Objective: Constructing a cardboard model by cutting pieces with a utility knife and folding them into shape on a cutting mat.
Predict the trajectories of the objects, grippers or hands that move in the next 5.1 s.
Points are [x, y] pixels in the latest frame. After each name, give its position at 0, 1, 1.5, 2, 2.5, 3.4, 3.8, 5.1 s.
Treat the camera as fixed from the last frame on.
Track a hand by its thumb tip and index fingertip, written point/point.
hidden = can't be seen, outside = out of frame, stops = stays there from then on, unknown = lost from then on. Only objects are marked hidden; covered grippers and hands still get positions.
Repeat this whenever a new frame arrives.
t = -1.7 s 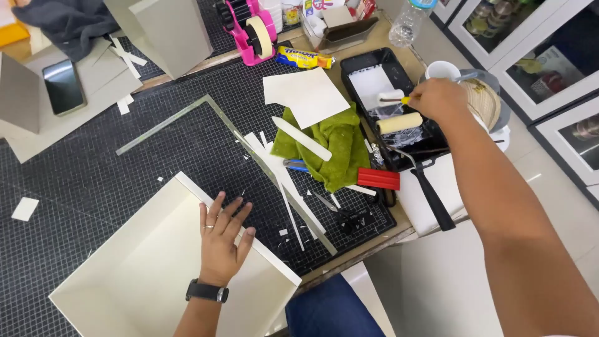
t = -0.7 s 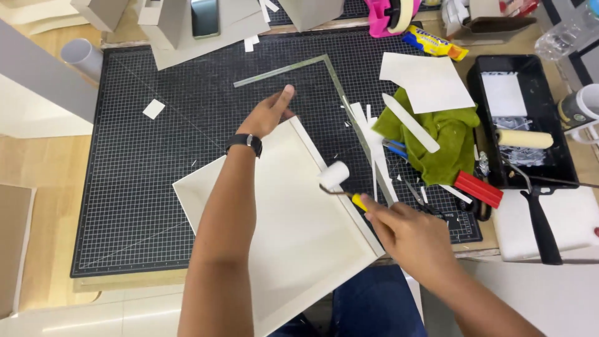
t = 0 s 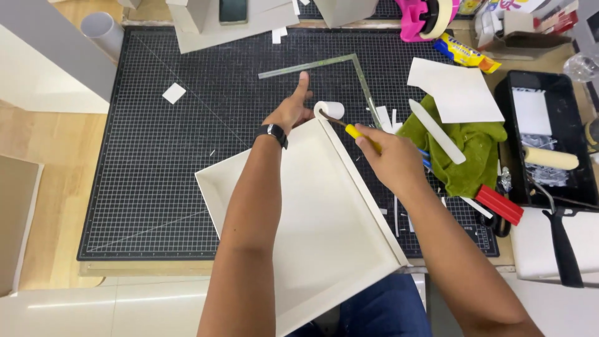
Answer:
small roller with yellow handle: [349, 129] [362, 132] [362, 166] [351, 159] [403, 237] [381, 214] [428, 274] [450, 282]
left hand: [304, 72]/[312, 94] [297, 69]/[311, 91] [296, 69]/[315, 90] [300, 71]/[326, 91] [297, 77]/[322, 94] [397, 166]/[397, 131] [411, 194]/[410, 158] [428, 215]/[427, 180]
right hand: [362, 139]/[355, 128] [372, 148]/[369, 134] [379, 187]/[368, 170] [364, 177]/[359, 158] [424, 268]/[413, 240] [401, 244]/[395, 220] [450, 306]/[441, 276] [474, 311]/[463, 284]

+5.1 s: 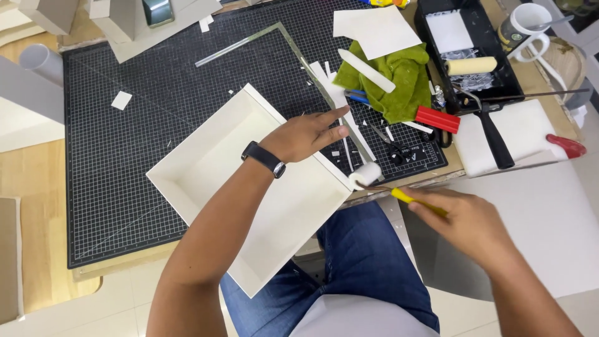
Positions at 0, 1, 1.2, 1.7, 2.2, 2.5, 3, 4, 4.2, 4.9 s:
white cardboard box: [250, 187] [250, 185] [248, 188] [248, 187] [219, 161] stops
small roller with yellow handle: [393, 192] [390, 194] [449, 154] [486, 96] stops
red plastic scraper: [438, 120] [438, 120] [438, 120] [438, 120] [421, 114] [424, 115] [294, 131] [295, 175] [306, 192] [297, 209]
left hand: [344, 131]/[349, 108] [351, 134]/[351, 113] [354, 161]/[362, 132] [293, 259]/[301, 210] [261, 230]/[238, 174] [300, 123]/[247, 107] [283, 143]/[246, 124] [294, 162]/[260, 124] [302, 185]/[264, 142] [298, 191]/[269, 152]
right hand: [413, 207]/[404, 189] [403, 209]/[402, 205] [464, 177]/[466, 155] [487, 105]/[498, 92] [426, 122]/[430, 99] [418, 124]/[431, 106] [298, 137]/[290, 119] [303, 184]/[290, 163] [314, 198]/[304, 178] [304, 215]/[294, 199]

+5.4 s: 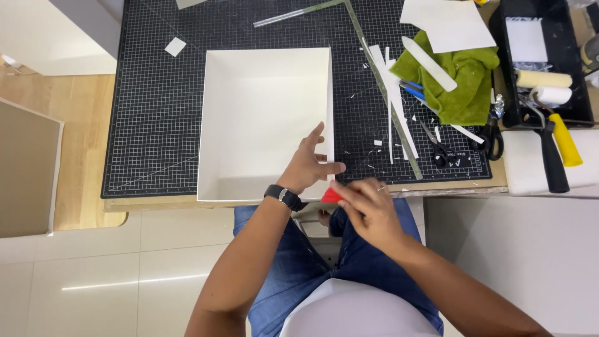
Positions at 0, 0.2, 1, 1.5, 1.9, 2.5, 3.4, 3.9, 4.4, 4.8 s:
white cardboard box: [266, 124] [267, 124] [275, 106] [272, 103] [273, 104] [272, 106] stops
red plastic scraper: [333, 195] [410, 146] [460, 152] stops
left hand: [344, 169]/[320, 127] [344, 174]/[322, 125] [327, 159]/[326, 158] [333, 154]/[326, 153] [332, 159]/[328, 153] [303, 160]/[298, 156] [250, 167]/[243, 164] [230, 171]/[225, 167] [219, 173]/[210, 171] [216, 172]/[207, 171]
right hand: [341, 201]/[333, 184] [408, 156]/[418, 134] [372, 121]/[370, 113] [360, 155]/[348, 154] [360, 151]/[348, 151] [342, 160]/[328, 151] [283, 165]/[278, 163] [249, 169]/[246, 167] [232, 173]/[230, 170] [223, 171]/[220, 168]

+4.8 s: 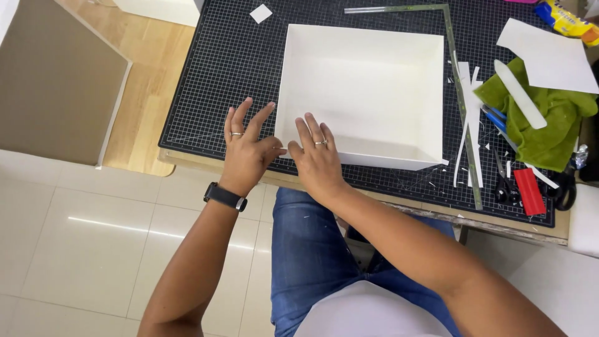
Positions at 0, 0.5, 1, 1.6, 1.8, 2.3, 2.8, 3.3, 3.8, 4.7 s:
white cardboard box: [361, 95] [364, 96] [360, 101] [333, 133] [336, 138] [321, 142] [323, 140] [321, 141] [323, 141] [329, 138]
white bone folder: [520, 94] [520, 94] [520, 94] [509, 97] [505, 97] [460, 91] [438, 97] [431, 107] [445, 100] [456, 89]
left hand: [288, 150]/[279, 147] [292, 154]/[290, 134] [289, 157]/[277, 151] [341, 243]/[324, 247] [368, 195]/[349, 196] [369, 175]/[377, 136] [369, 173]/[378, 135] [369, 174]/[376, 136] [370, 174]/[376, 135] [371, 168]/[374, 137]
right hand: [294, 151]/[292, 147] [431, 166]/[444, 151] [429, 166]/[435, 164] [504, 114]/[514, 106] [505, 113]/[517, 106] [477, 121]/[474, 100] [462, 121]/[449, 103] [414, 146]/[434, 117] [461, 136]/[455, 107] [469, 134]/[472, 104]

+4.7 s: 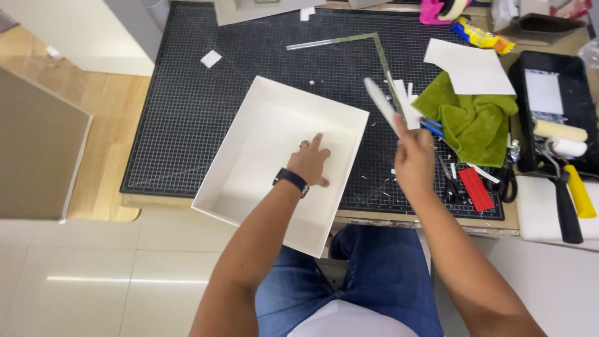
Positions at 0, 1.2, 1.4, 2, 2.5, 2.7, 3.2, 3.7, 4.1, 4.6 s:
white cardboard box: [284, 163] [290, 175] [289, 175] [289, 175] [290, 176] [290, 173] [290, 174] [294, 172] stops
white bone folder: [383, 105] [330, 94] [329, 92] [338, 78] [329, 91] [334, 75] [339, 86] [326, 81] [306, 84] [189, 134]
left hand: [327, 186]/[326, 156] [322, 171]/[318, 138] [321, 171]/[317, 138] [321, 171]/[318, 138] [320, 171]/[317, 139] [321, 171]/[317, 139] [320, 172]/[316, 140] [322, 171]/[317, 138] [311, 177]/[304, 144] [291, 190]/[280, 158]
right hand: [404, 143]/[398, 117] [343, 112]/[340, 101] [342, 112]/[338, 98] [351, 103]/[348, 83] [345, 113]/[339, 94] [352, 97]/[344, 79] [351, 110]/[348, 93] [350, 89]/[340, 83] [335, 101]/[324, 91] [215, 124]/[204, 129]

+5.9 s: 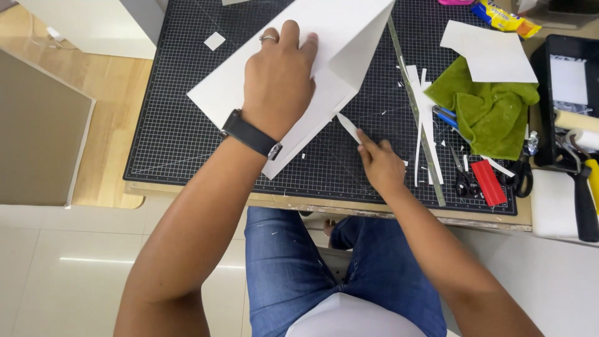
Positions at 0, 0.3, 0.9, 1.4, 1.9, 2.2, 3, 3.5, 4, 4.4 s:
white cardboard box: [299, 80] [296, 75] [296, 75] [296, 70] [294, 71] [296, 76] [345, 87] [341, 90] [342, 91] [340, 96]
white bone folder: [352, 130] [361, 108] [355, 114] [342, 126] [359, 102] [355, 115] [336, 179] [347, 166] [327, 188] [314, 197]
left hand: [304, 73]/[310, 36] [305, 108]/[300, 46] [304, 107]/[301, 47] [304, 107]/[303, 47] [299, 107]/[299, 49] [304, 98]/[297, 43] [350, 121]/[349, 63] [354, 121]/[350, 65] [352, 121]/[349, 67] [353, 123]/[347, 70]
right hand: [360, 148]/[360, 130] [368, 123]/[369, 107] [371, 134]/[381, 140] [351, 142]/[348, 125] [367, 116]/[366, 104] [367, 132]/[359, 113] [353, 202]/[343, 180] [361, 183]/[373, 185] [344, 208]/[336, 187] [338, 217]/[325, 199]

